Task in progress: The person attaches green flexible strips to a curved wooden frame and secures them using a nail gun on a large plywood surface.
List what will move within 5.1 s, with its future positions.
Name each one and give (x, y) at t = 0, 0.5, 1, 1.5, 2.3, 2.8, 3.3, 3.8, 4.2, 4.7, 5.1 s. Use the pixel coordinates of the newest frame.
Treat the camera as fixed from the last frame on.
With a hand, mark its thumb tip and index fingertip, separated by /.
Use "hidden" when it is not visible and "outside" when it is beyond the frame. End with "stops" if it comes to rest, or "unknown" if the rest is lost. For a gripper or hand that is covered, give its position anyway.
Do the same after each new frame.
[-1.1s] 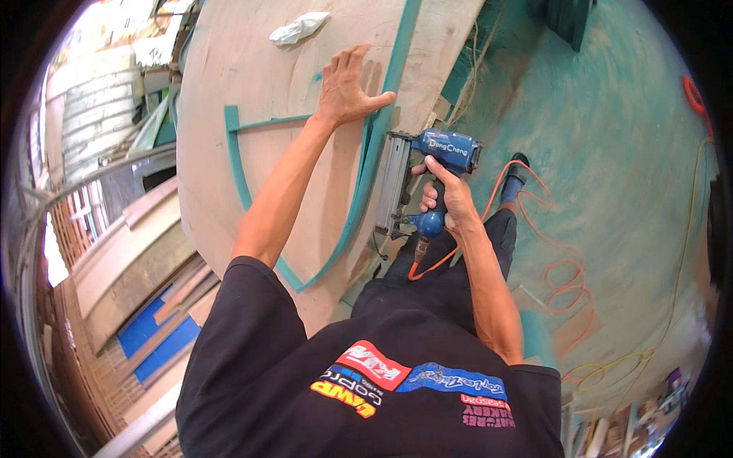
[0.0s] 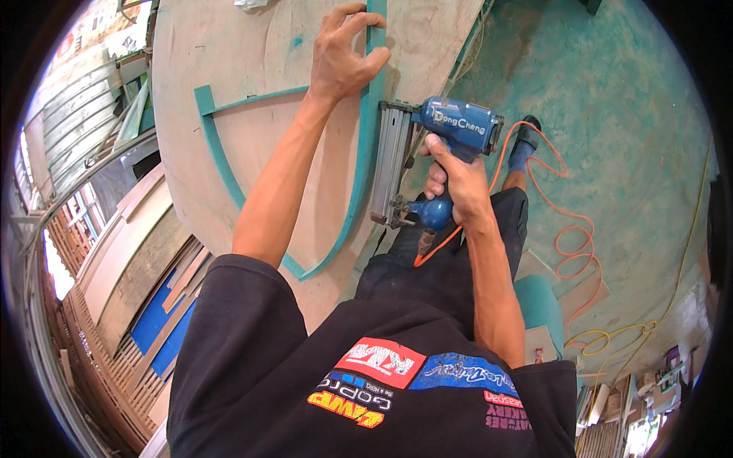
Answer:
blue pneumatic nail gun: (441, 151) (436, 157) (441, 124) (442, 125) (443, 125) (440, 123) (438, 122) (489, 141) (566, 169) (626, 119) hidden
curved green strip frame: (300, 155) (295, 148) (294, 147) (292, 146) (293, 143) (291, 143) (289, 144) (283, 145) (281, 139) (276, 144) (280, 133)
orange air hose: (452, 237) (449, 239) (453, 230) (456, 233) (461, 232) (461, 227) (462, 229) (447, 240) (477, 233) (546, 193) (562, 48)
left hand: (380, 46)/(378, 21) (376, 40)/(377, 23) (376, 23)/(382, 20) (369, 24)/(376, 28) (362, 22)/(377, 27) (360, 23)/(375, 30) (358, 23)/(374, 30) (361, 18)/(379, 25) (361, 110)/(349, 113) (391, 86)/(373, 94) (388, 103)/(370, 112)
right hand: (431, 138)/(428, 151) (430, 145)/(428, 160) (437, 107)/(431, 124) (437, 109)/(432, 126) (435, 109)/(433, 125) (437, 107)/(431, 125) (440, 105)/(431, 122) (512, 124)/(488, 134) (588, 151)/(565, 153) (662, 101)/(636, 92) unknown

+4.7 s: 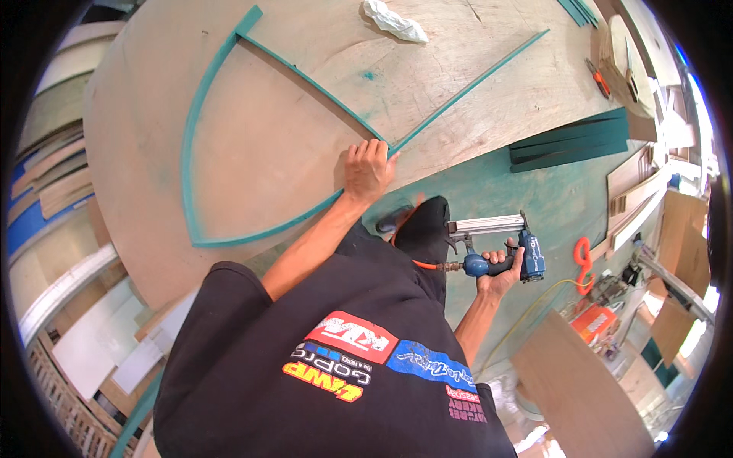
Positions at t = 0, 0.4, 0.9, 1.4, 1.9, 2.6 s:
blue pneumatic nail gun: (499, 250) (584, 168) (585, 107) (606, 94) (547, 57) (553, 68)
curved green strip frame: (298, 126) (308, 123) (318, 136) (318, 146) (319, 142) (299, 140)
orange air hose: (421, 264) (485, 198) (555, 179) (568, 181) (563, 179) (539, 161)
left hand: (395, 157)/(383, 154) (384, 165)/(373, 162) (366, 204)/(364, 197) (360, 225)/(357, 216) (364, 221)/(348, 217) (321, 221)/(333, 213)
right hand: (525, 250)/(512, 241) (600, 162)/(590, 156) (583, 91)/(583, 96) (598, 84)/(600, 90) (548, 68)/(547, 44) (573, 115)/(576, 100)

